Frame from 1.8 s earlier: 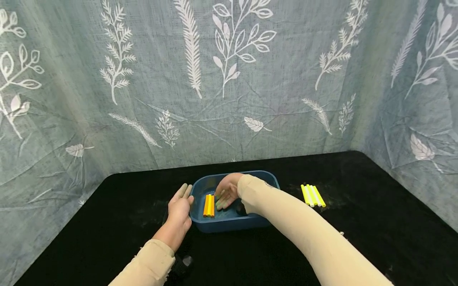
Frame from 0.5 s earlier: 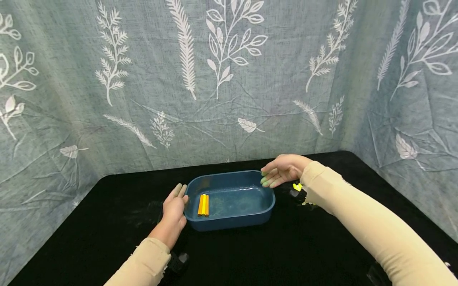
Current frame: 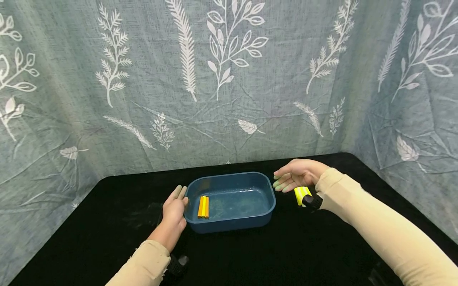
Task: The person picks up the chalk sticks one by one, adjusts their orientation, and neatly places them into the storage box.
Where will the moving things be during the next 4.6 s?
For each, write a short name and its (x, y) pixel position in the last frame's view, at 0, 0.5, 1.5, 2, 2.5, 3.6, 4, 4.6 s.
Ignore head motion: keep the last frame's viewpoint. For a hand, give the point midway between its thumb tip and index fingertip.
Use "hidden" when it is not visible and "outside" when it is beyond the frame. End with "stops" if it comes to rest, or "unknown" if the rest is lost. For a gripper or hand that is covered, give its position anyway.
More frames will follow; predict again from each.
yellow chalk stick: (312, 197) (312, 197) (312, 197) (312, 197) (312, 197) (313, 196) (315, 193) (309, 184)
right hand: (265, 175) (279, 177) (303, 185) (301, 188) (298, 191) (300, 191) (303, 190) (296, 181)

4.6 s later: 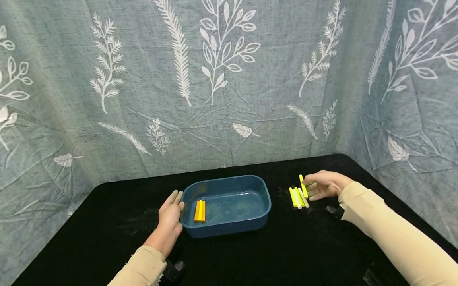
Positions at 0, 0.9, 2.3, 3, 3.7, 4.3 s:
yellow chalk stick: (303, 186) (259, 172) (219, 190) (211, 205) (207, 209) (207, 209)
right hand: (291, 183) (248, 169) (210, 188) (203, 201) (201, 202) (206, 192)

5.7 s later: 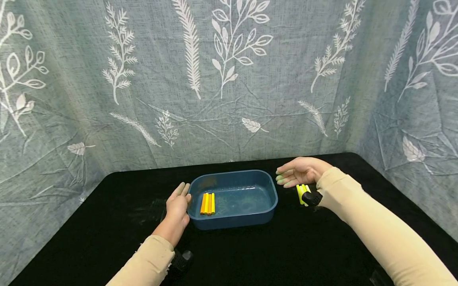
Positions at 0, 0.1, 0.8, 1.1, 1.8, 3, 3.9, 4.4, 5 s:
pale yellow chalk stick: (311, 195) (311, 195) (311, 195) (311, 195) (311, 195) (312, 193) (305, 176) (289, 172) (268, 173)
right hand: (267, 171) (270, 171) (289, 177) (294, 179) (300, 190) (301, 189) (290, 175) (276, 171) (256, 171)

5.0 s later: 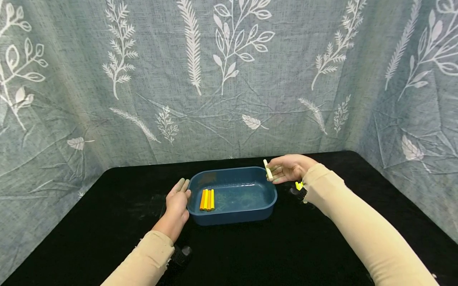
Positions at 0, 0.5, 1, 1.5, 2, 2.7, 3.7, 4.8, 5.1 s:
pale yellow chalk stick: (268, 170) (252, 171) (234, 180) (224, 189) (221, 195) (217, 199) stops
right hand: (256, 168) (241, 171) (225, 178) (216, 187) (213, 192) (212, 193) (227, 169) (287, 171) (294, 178)

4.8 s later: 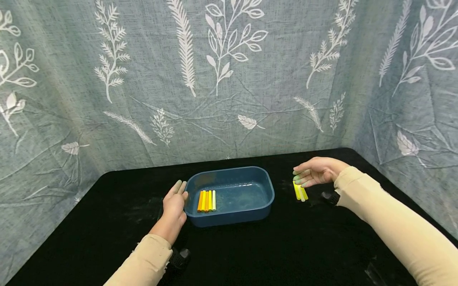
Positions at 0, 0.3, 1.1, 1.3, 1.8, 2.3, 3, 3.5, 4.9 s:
yellow chalk stick: (304, 193) (304, 193) (304, 193) (304, 193) (304, 189) (308, 181) (291, 169) (269, 166) (228, 189)
right hand: (283, 171) (291, 177) (292, 185) (292, 186) (291, 187) (295, 178) (279, 167) (259, 163) (219, 186)

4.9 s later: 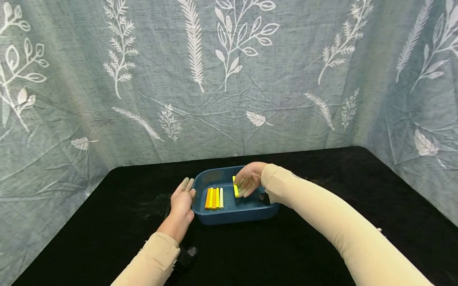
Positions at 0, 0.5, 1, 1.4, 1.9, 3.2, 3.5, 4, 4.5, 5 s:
yellow chalk stick: (235, 187) (230, 195) (224, 197) stops
right hand: (227, 184) (221, 191) (219, 192) (219, 190) (237, 168) (301, 181) (300, 185) (299, 188) stops

